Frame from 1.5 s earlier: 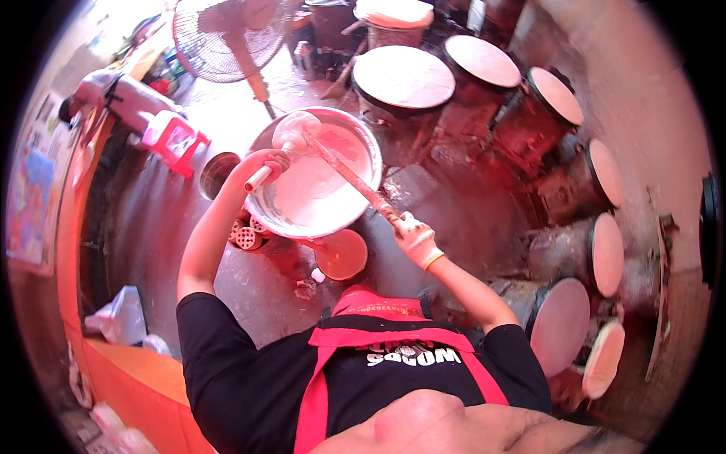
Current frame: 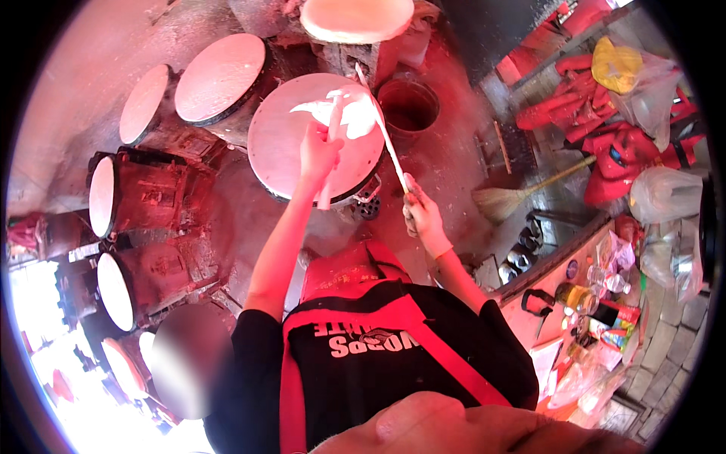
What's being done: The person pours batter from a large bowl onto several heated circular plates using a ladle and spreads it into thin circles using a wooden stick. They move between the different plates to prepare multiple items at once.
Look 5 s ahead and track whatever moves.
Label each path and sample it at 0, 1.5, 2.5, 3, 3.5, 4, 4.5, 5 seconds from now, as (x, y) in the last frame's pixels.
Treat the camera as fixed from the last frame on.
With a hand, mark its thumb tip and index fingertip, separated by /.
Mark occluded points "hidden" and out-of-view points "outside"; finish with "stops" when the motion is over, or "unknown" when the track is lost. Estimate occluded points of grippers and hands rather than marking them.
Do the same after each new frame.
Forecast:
long-handled ladle: (334, 136) (247, 198) (245, 234) (253, 304) (249, 306) (223, 256) (190, 290) (190, 278)
flat wooden spreading stick: (390, 148) (342, 186) (368, 149) (365, 144) (333, 131) (336, 184) (256, 125) (273, 173)
left hand: (339, 140)/(329, 134) (254, 217)/(252, 221) (253, 245)/(253, 249) (264, 298)/(266, 299) (269, 320)/(264, 307) (232, 267)/(236, 266) (202, 299)/(206, 298) (198, 289)/(207, 284)
right hand: (408, 197)/(407, 179) (336, 201)/(344, 190) (368, 173)/(366, 162) (376, 156)/(369, 148) (376, 145)/(365, 138) (379, 219)/(371, 205) (248, 137)/(254, 128) (261, 193)/(272, 184)

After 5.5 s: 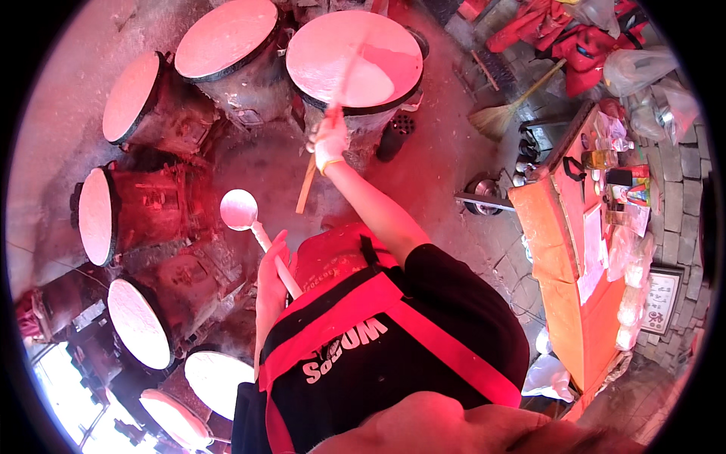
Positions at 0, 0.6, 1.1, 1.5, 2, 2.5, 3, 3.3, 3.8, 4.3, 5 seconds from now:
long-handled ladle: (259, 234) (287, 205) (320, 174) (336, 154) (331, 139) (331, 135) (350, 93) (338, 87) (313, 111) (313, 120) (215, 178)
flat wooden spreading stick: (335, 113) (376, 105) (382, 106) (388, 83) (398, 90) (400, 85) (377, 109) (430, 73) (398, 122) (375, 117) (380, 98)
left hand: (282, 246)/(282, 233) (311, 217)/(310, 207) (347, 185)/(343, 179) (356, 167)/(358, 166) (340, 152)/(344, 154) (338, 143)/(341, 147) (361, 98)/(359, 97) (346, 98)/(343, 101) (304, 124)/(313, 120) (322, 127)/(326, 130) (223, 187)/(230, 182)
right hand: (327, 115)/(328, 107) (377, 107)/(370, 103) (408, 117)/(397, 114) (401, 93)/(395, 85) (399, 102)/(396, 95) (412, 99)/(406, 92) (390, 123)/(384, 114) (430, 86)/(423, 78) (421, 150)/(418, 133) (406, 135)/(398, 117) (374, 115)/(371, 95)

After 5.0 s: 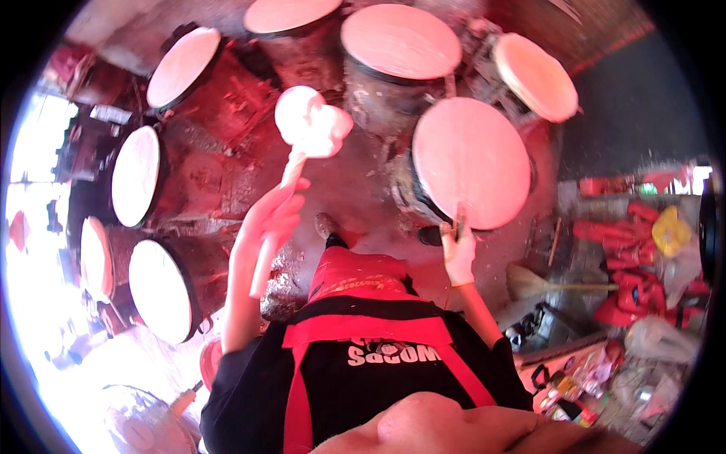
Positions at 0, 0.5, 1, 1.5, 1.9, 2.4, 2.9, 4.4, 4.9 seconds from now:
long-handled ladle: (292, 173) (203, 151) (135, 161) (108, 163) (105, 176) (101, 245) (98, 311) (186, 52) (163, 47)
flat wooden spreading stick: (461, 216) (308, 107) (181, 57) (184, 31) (129, 37) (53, 162) (105, 280) (228, 37) (213, 45)
thin round pancake: (184, 68) (184, 68) (184, 68) (201, 73) (152, 62) (79, 142) (89, 259) (88, 243) (88, 243)
left hand: (291, 186)/(299, 187) (206, 151)/(212, 153) (137, 169)/(139, 161) (108, 174)/(109, 160) (106, 186)/(107, 172) (102, 248)/(104, 241) (99, 312)/(100, 304) (189, 52)/(186, 54) (161, 60)/(162, 59)
right hand: (445, 224)/(457, 206) (326, 142)/(327, 143) (198, 60)/(202, 58) (201, 29)/(210, 25) (137, 35)/(140, 30) (53, 158)/(49, 159) (98, 269)/(99, 266) (239, 43)/(237, 35) (216, 48)/(216, 43)

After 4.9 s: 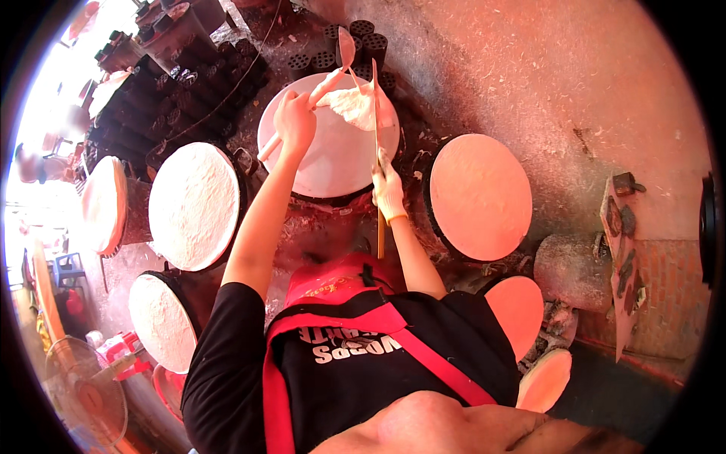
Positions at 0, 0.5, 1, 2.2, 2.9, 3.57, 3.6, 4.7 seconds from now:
long-handled ladle: (323, 87) (284, 126) (257, 204) (277, 284) (263, 258) (230, 314) (229, 317) (287, 270)
flat wooden spreading stick: (378, 153) (351, 146) (344, 153) (340, 143) (366, 172) (267, 164) (269, 168) (372, 200)
left hand: (306, 107)/(309, 107) (289, 139)/(291, 142) (275, 227)/(273, 238) (302, 290)/(302, 282) (283, 274)/(285, 267) (248, 334)/(248, 324) (248, 335)/(248, 325) (306, 288)/(309, 286)
right hand: (377, 167)/(383, 151) (348, 153)/(353, 143) (346, 164)/(346, 159) (366, 148)/(355, 144) (388, 184)/(380, 180) (266, 169)/(267, 165) (268, 175)/(270, 169) (383, 212)/(375, 204)

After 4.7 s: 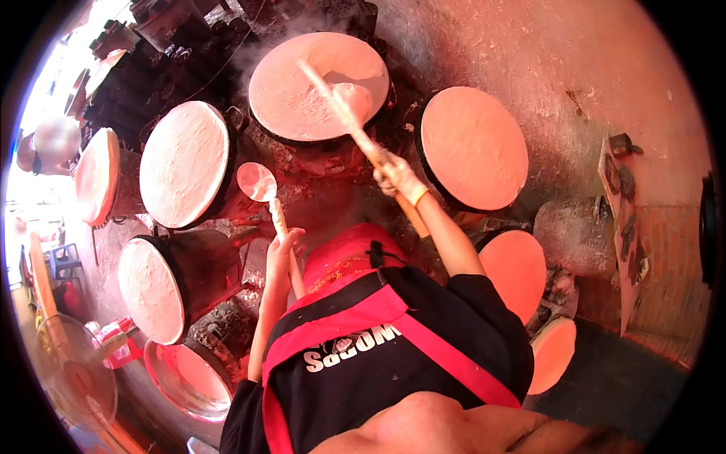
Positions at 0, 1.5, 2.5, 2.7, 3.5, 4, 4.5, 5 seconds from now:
long-handled ladle: (276, 212) (281, 152) (228, 250) (190, 282) (186, 313) (133, 307) (113, 299) (127, 188)
flat wooden spreading stick: (365, 144) (381, 141) (330, 177) (287, 156) (125, 182) (92, 111) (119, 134) (160, 149)
thin round pancake: (184, 163) (184, 163) (184, 163) (184, 163) (149, 181) (87, 170) (101, 178) (97, 175)
left hand: (295, 231)/(299, 230) (289, 161)/(290, 170) (237, 254)/(239, 257) (201, 299)/(206, 295) (191, 321)/(195, 312) (136, 311)/(139, 305) (116, 295)/(120, 294) (128, 199)/(127, 198)
right hand: (376, 155)/(369, 150) (383, 150)/(381, 141) (347, 195)/(348, 180) (291, 189)/(298, 167) (127, 167)/(133, 163) (88, 119)/(93, 121) (126, 136)/(132, 134) (197, 133)/(173, 131)

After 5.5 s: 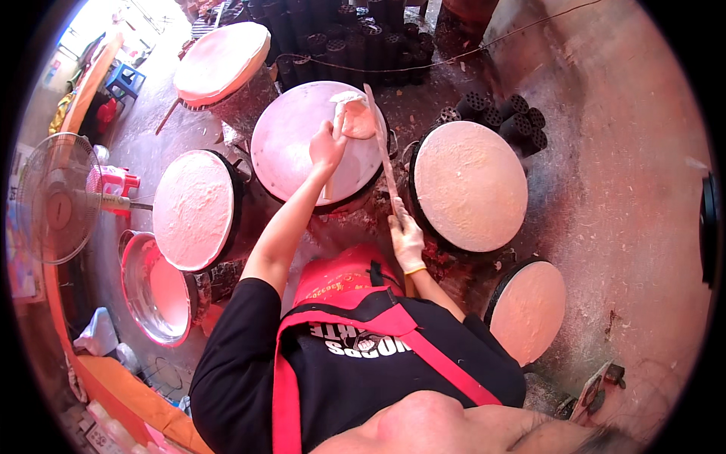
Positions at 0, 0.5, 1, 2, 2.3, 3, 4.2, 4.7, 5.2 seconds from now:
long-handled ladle: (337, 131) (277, 84) (241, 230) (260, 265) (270, 286) (269, 291) (202, 314) (211, 310) (239, 289)
flat wooden spreading stick: (390, 182) (361, 160) (323, 146) (346, 138) (366, 136) (356, 176) (290, 196) (312, 208) (347, 210)
left hand: (340, 136)/(333, 132) (283, 102)/(290, 106) (250, 240)/(266, 247) (265, 271)/(283, 272) (266, 292)/(288, 287) (265, 295)/(286, 294) (206, 322)/(216, 322) (214, 316)/(225, 318) (230, 297)/(256, 302)
right hand: (392, 219)/(398, 202) (361, 172)/(365, 160) (323, 152)/(326, 146) (357, 148)/(352, 143) (376, 144)/(368, 139) (394, 176)/(383, 172) (280, 206)/(281, 202) (308, 214)/(306, 210) (347, 221)/(347, 216)

